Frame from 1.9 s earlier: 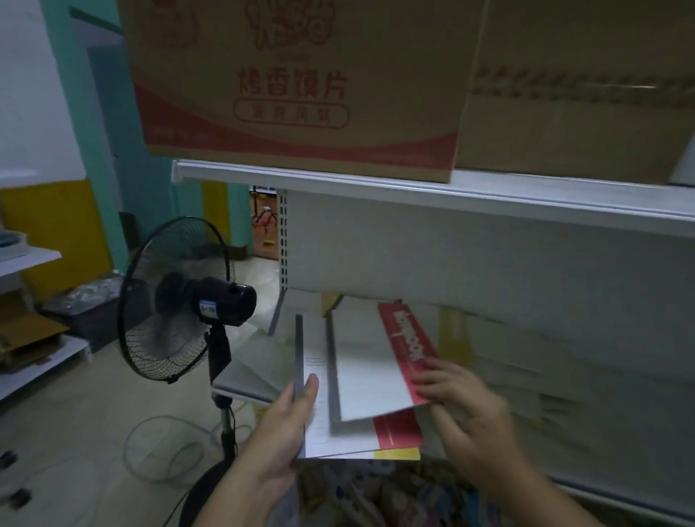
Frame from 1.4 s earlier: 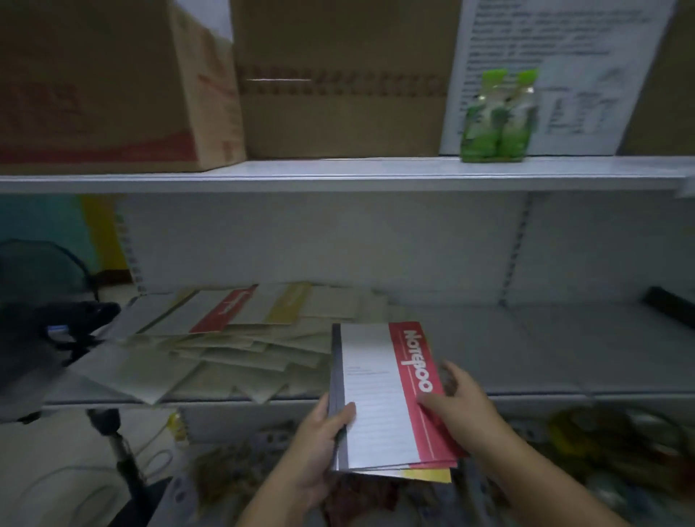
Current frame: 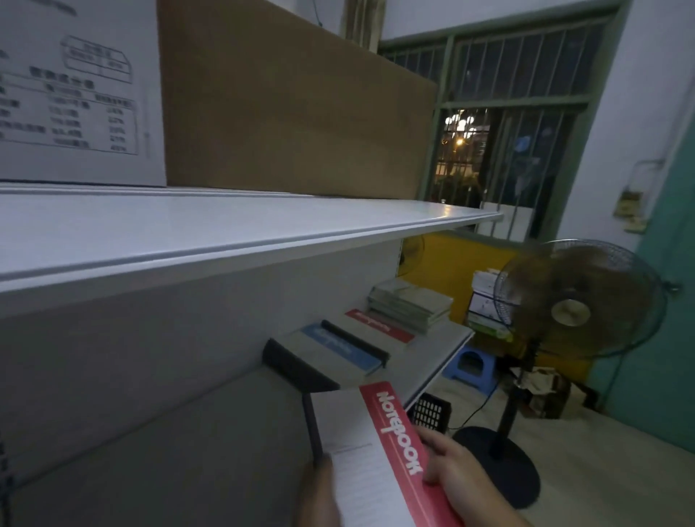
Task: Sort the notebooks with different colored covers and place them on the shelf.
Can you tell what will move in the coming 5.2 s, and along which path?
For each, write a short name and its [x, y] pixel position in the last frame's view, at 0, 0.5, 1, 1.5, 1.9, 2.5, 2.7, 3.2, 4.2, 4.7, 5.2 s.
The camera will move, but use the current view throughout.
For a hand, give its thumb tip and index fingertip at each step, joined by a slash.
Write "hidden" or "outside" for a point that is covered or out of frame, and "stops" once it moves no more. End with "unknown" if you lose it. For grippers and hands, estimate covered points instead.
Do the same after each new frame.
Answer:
red-striped notebook stack: [375, 462] [393, 361] [375, 323] [366, 324] [369, 332] hidden hidden hidden hidden hidden hidden
left hand: [299, 500]/[308, 500] [372, 373]/[363, 359] [401, 340]/[374, 317] [394, 355]/[380, 338] [379, 359]/[362, 347] unknown
right hand: [422, 488]/[394, 436] [415, 363]/[404, 338] [387, 320]/[379, 318] [380, 325]/[375, 318] [375, 321]/[373, 322] outside unknown

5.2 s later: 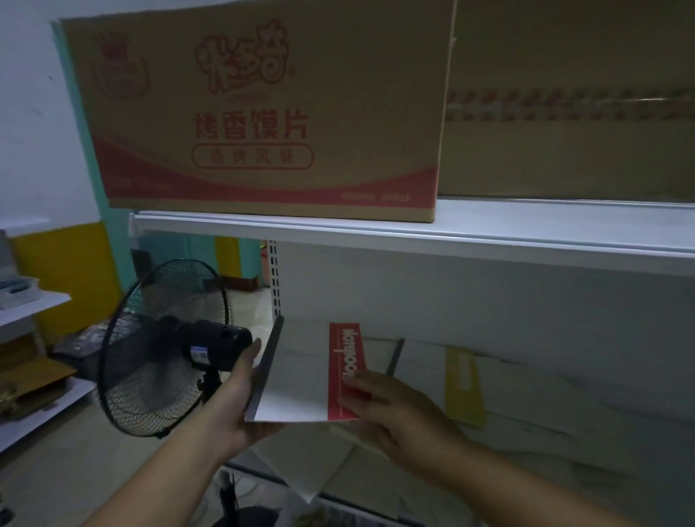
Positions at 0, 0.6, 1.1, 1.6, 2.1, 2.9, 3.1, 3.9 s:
yellow-striped notebook stack: [309, 372] [331, 388] [655, 507] outside outside outside outside outside
left hand: [280, 345]/[302, 362] [300, 387]/[308, 377] [610, 494]/[605, 484] outside outside outside outside outside
right hand: [352, 407]/[335, 399] [460, 368]/[451, 362] outside unknown

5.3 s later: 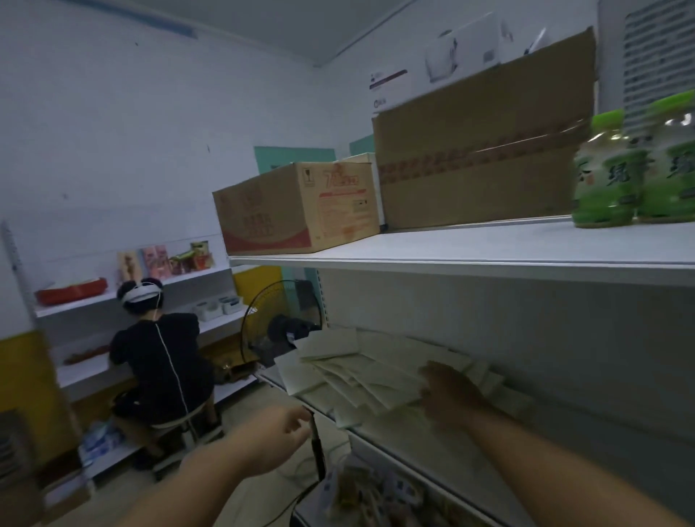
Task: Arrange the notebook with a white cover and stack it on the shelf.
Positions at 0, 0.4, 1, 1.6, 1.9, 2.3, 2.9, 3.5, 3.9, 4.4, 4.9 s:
white notebook stack: [407, 359] [404, 356] [310, 333] [263, 329] [262, 341] [261, 335] [297, 344] [323, 356] [446, 491] outside outside
left hand: [315, 422]/[316, 415] [347, 387]/[351, 388] [312, 304]/[337, 314] [252, 319]/[254, 311] [254, 338]/[259, 327] [273, 323]/[281, 329] [294, 334]/[302, 323] [337, 354]/[344, 342] [446, 444]/[462, 426] outside outside
right hand: [420, 385]/[418, 363] [424, 377]/[427, 373] [328, 321]/[340, 327] [319, 353]/[326, 356] [324, 332]/[334, 342] [271, 349]/[277, 352] [356, 371]/[380, 358] [301, 378]/[333, 374] [501, 507]/[523, 513] outside outside

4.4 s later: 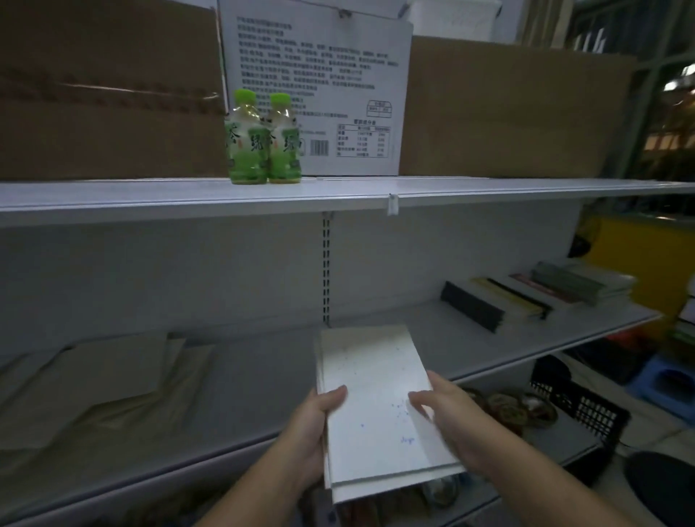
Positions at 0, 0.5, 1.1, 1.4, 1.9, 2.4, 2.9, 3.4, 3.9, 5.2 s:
white notebook stack: [380, 407] [425, 354] [434, 326] [430, 328] [433, 325] [434, 323] stops
left hand: [348, 395]/[355, 389] [407, 329]/[401, 336] [468, 333]/[437, 304] [467, 335]/[423, 316] [471, 337]/[414, 319] [468, 336]/[413, 317] [459, 342]/[417, 322] [252, 384]/[214, 359] [50, 494]/[15, 452] outside
right hand: [411, 391]/[400, 379] [439, 342]/[437, 329] [456, 314]/[453, 305] [454, 319]/[451, 304] [458, 330]/[444, 315] [476, 332]/[445, 319] [476, 329]/[448, 322] [363, 382]/[348, 352] [181, 464]/[172, 434] outside

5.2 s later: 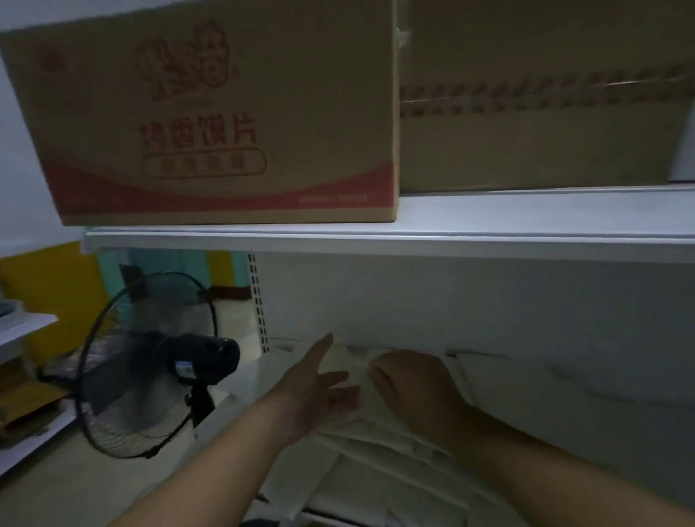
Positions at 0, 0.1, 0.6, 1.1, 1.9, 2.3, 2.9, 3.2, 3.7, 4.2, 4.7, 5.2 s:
white notebook stack: [347, 375] [331, 388] [292, 384] [363, 393] [529, 414] outside outside outside outside outside outside outside
left hand: [336, 343]/[341, 356] [335, 359]/[348, 359] [268, 365]/[274, 367] [344, 369]/[354, 365] [512, 387]/[503, 365] outside outside outside outside outside outside outside
right hand: [369, 372]/[373, 388] [352, 407]/[349, 390] [387, 403]/[393, 396] [369, 438]/[366, 421] [595, 468]/[621, 474] outside outside outside outside outside outside outside

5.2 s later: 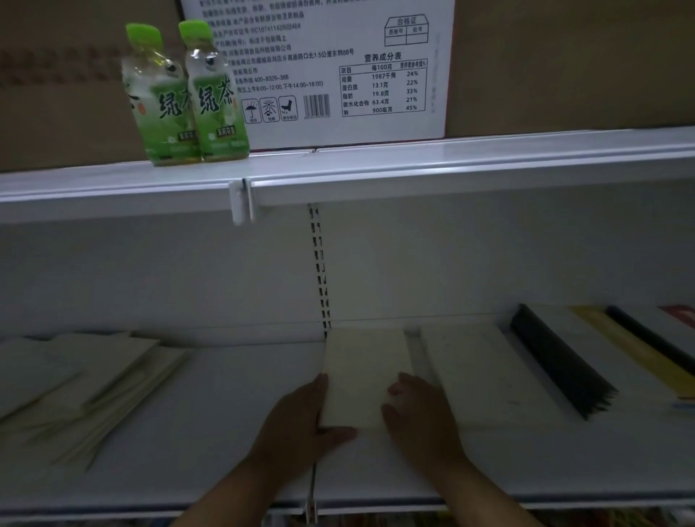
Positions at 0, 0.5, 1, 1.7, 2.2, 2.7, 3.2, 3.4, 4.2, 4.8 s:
left hand: [353, 431]/[321, 364] [354, 427]/[324, 367] [204, 395]/[216, 362] outside outside outside outside outside outside outside
right hand: [383, 415]/[387, 412] [385, 402]/[390, 400] [367, 390]/[371, 384] outside outside outside outside outside outside outside

